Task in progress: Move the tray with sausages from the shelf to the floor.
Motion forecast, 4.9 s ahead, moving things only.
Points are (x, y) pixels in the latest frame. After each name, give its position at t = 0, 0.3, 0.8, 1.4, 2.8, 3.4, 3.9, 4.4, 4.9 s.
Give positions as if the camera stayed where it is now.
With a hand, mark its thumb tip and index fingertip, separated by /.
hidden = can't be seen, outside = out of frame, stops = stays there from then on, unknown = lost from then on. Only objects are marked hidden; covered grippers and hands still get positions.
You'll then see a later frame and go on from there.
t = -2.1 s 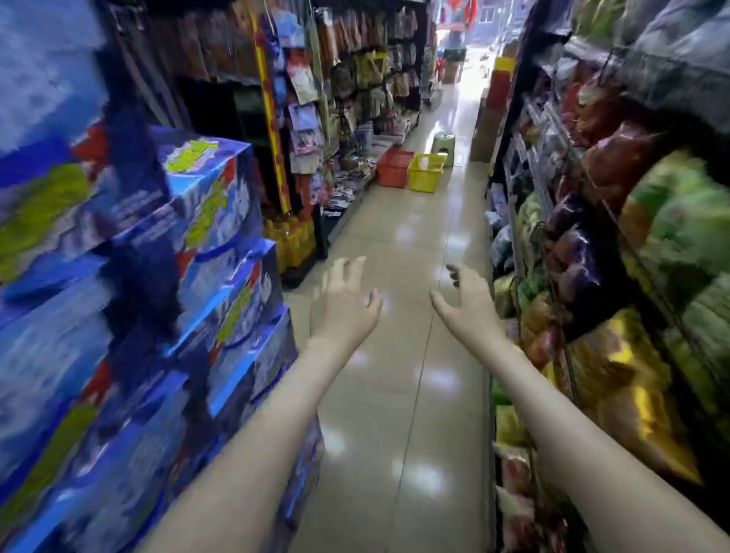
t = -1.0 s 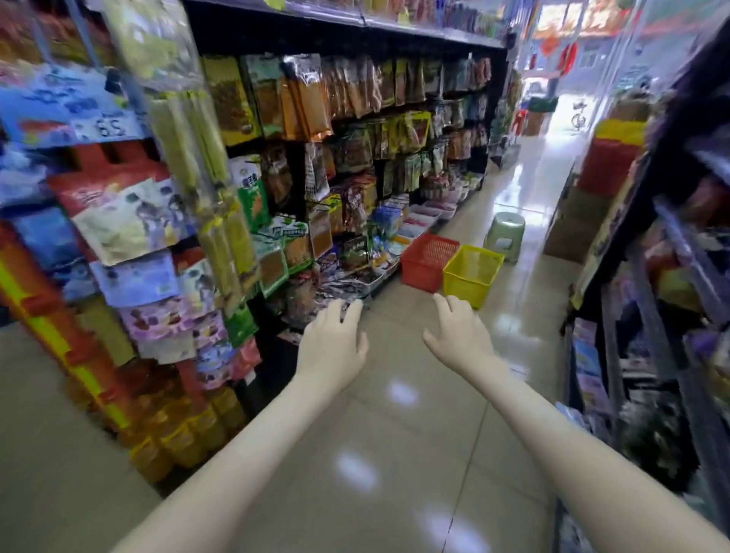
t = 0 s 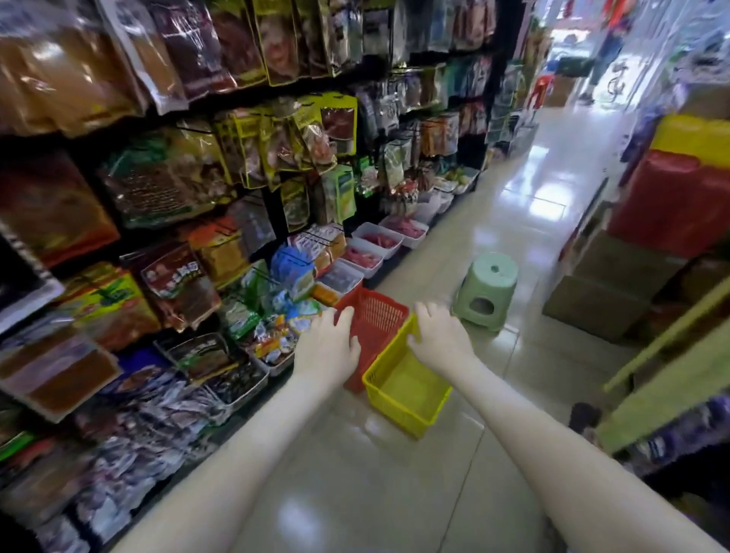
left hand: (359, 327)/(354, 299) (412, 251)/(405, 234) (436, 202)/(426, 194) (459, 185)/(448, 178) (391, 167)/(382, 163) (397, 212)/(389, 219) (388, 260)/(377, 259) (401, 248)/(392, 245) (414, 228)/(407, 223)
right hand: (412, 325)/(418, 300) (440, 247)/(441, 228) (454, 200)/(450, 188) (467, 186)/(458, 173) (402, 164)/(392, 157) (394, 199)/(379, 197) (388, 248)/(375, 246) (410, 237)/(398, 232) (423, 228)/(417, 221)

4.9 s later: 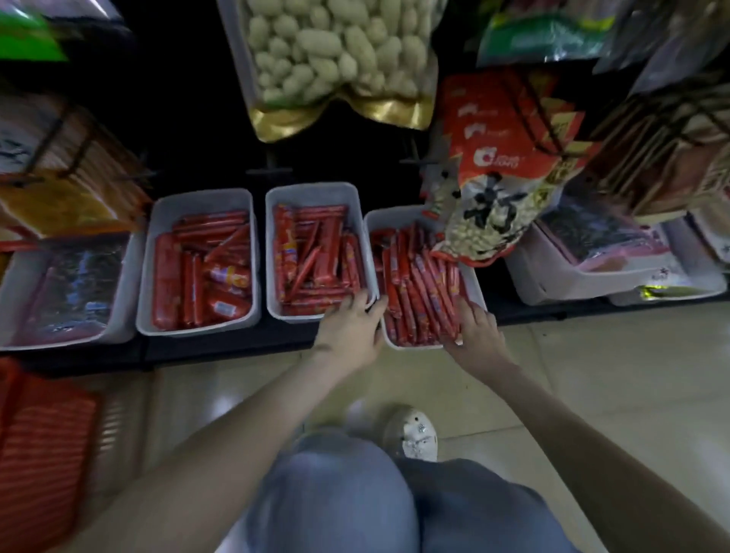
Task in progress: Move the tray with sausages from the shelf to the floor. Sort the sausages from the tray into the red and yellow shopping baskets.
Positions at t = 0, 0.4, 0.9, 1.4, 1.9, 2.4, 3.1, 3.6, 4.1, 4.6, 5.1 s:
white tray of thin sausages: (422, 279) (422, 279) (420, 279) (424, 284) (426, 296) (430, 318) (475, 364) (541, 413) (521, 396) (512, 387) (511, 383)
left hand: (381, 325)/(384, 287) (410, 350)/(417, 304) (429, 356)/(412, 304) (441, 361)/(414, 311) (432, 303)/(388, 280) (421, 326)/(396, 313) (484, 384)/(424, 330) (536, 428)/(504, 361) (529, 414)/(515, 367) (483, 465)/(514, 407) (485, 370)/(500, 324)
right hand: (444, 337)/(461, 297) (433, 341)/(470, 303) (433, 350)/(470, 306) (435, 367)/(474, 317) (442, 315)/(467, 299) (448, 349)/(473, 321) (489, 394)/(515, 346) (542, 436)/(580, 405) (498, 433)/(557, 415) (529, 435)/(524, 391) (557, 421)/(543, 344)

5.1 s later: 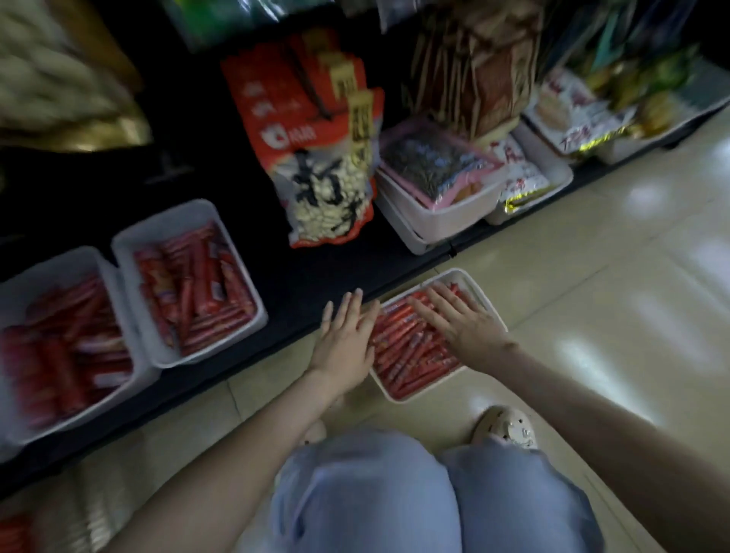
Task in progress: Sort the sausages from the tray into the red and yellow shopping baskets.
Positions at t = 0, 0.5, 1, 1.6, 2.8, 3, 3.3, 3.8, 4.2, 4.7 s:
white tray of mixed sausages: (189, 283) (189, 283) (189, 283) (189, 283) (244, 315) (244, 312) (240, 304) (250, 315) (245, 319) (254, 394)
left hand: (369, 339)/(369, 291) (13, 415)/outside (35, 485)/outside (171, 377)/(157, 336) (243, 353)/(196, 312) (238, 346)/(192, 314) (217, 319)/(165, 310) (211, 332)/(139, 335) (199, 345)/(140, 325) (204, 422)/(159, 390)
right hand: (450, 357)/(413, 294) (150, 394)/(64, 328) (124, 437)/(60, 399) (229, 393)/(215, 352) (260, 337)/(294, 296) (267, 327)/(287, 295) (275, 293)/(294, 249) (283, 293)/(308, 253) (285, 298)/(302, 249) (305, 370)/(315, 322)

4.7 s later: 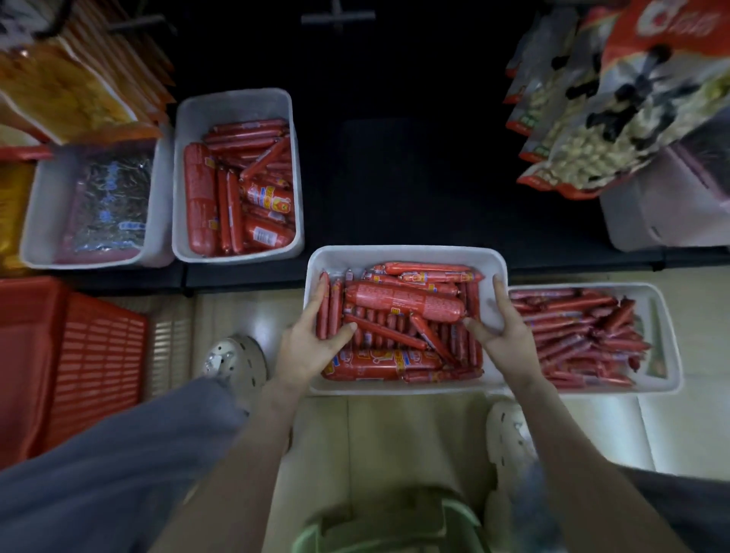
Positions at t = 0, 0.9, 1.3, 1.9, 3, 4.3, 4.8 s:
white tray of mixed sausages: (406, 319) (405, 341) stops
white tray of thick and thin sausages: (237, 177) (237, 177) (237, 177) (237, 177) (277, 198) (295, 241) (271, 284)
large thick red sausage: (202, 198) (202, 198) (202, 198) (202, 198) (268, 233) (322, 267) (299, 309)
thick sausage with orange label: (268, 197) (268, 197) (268, 197) (268, 197) (305, 197) (306, 220) (278, 261)
thick red sausage with barcode: (268, 234) (268, 234) (268, 234) (268, 234) (333, 222) (343, 209) (312, 244)
left hand: (357, 323)/(326, 272) (364, 355)/(335, 310) (317, 331)/(281, 286) (224, 292)/(201, 249) (252, 293)/(252, 253) (247, 258)/(203, 229) (208, 303)/(183, 285)
right hand: (463, 320)/(499, 276) (437, 354)/(481, 306) (368, 325)/(405, 268) (258, 295)/(243, 246) (318, 310)/(304, 297) (341, 233)/(363, 183) (310, 260)/(313, 214)

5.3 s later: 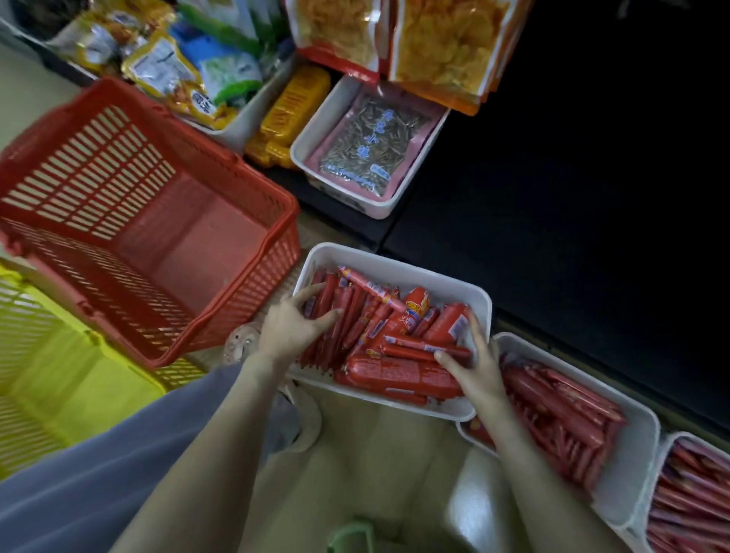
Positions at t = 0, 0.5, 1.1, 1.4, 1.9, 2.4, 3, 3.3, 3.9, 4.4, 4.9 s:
white tray of thick and thin sausages: (388, 331) (384, 325) (381, 314) (377, 323) stops
red shopping basket: (154, 228) (154, 228) (154, 228) (154, 228) (154, 228) (154, 228) (154, 228) (154, 228) (173, 241) (161, 245) (146, 244)
large thick red sausage: (404, 376) (388, 364) (384, 360) (386, 353) (386, 353) (386, 353) (386, 353) (386, 353) (375, 349) (359, 324) (207, 276)
thick red sausage with barcode: (446, 327) (436, 323) (436, 324) (416, 339) stops
left hand: (339, 310)/(324, 283) (336, 307)/(323, 280) (349, 353)/(376, 322) (363, 352)/(370, 308) (346, 329)/(330, 274) unknown
right hand: (430, 350)/(465, 306) (423, 351)/(459, 320) (391, 404)/(399, 342) (381, 382)/(400, 327) (377, 337)/(373, 294) (80, 379)/(1, 183) (329, 290)/(320, 252) (346, 332)/(342, 299) (356, 356)/(355, 320) (336, 313)/(339, 278) (161, 249)/(169, 233)

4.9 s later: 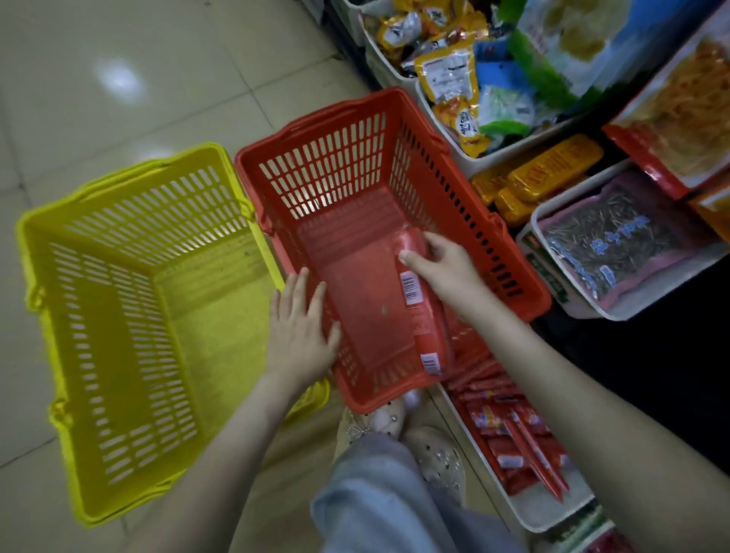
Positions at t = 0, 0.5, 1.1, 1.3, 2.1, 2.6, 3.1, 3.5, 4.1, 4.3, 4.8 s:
large thick red sausage: (422, 302) (356, 325) (358, 320) stops
thick sausage with orange label: (502, 418) (502, 418) (502, 418) (517, 414) (531, 376) (364, 272) (370, 312) (376, 312) stops
thick red sausage with barcode: (525, 454) (525, 454) (525, 454) (525, 454) (525, 454) (525, 454) (525, 454) (525, 454) (536, 449) (538, 438) (523, 292)
left hand: (337, 323)/(318, 289) (324, 309)/(328, 280) (431, 350)/(410, 333) (429, 350)/(407, 332) (370, 318)/(357, 295) (328, 299)/(322, 277) (324, 296)/(325, 279) (363, 320)/(349, 306) (404, 357)/(388, 346) (403, 356)/(388, 346) (330, 309)/(311, 277)
right hand: (396, 254)/(401, 238) (342, 333)/(357, 293) (517, 389)/(513, 359) (510, 462)/(496, 408) (518, 384)/(537, 344) (355, 273)/(359, 247) (362, 320)/(371, 277) (472, 302)/(465, 271) (532, 488)/(522, 453) (531, 453)/(527, 422) (491, 298)/(517, 258)

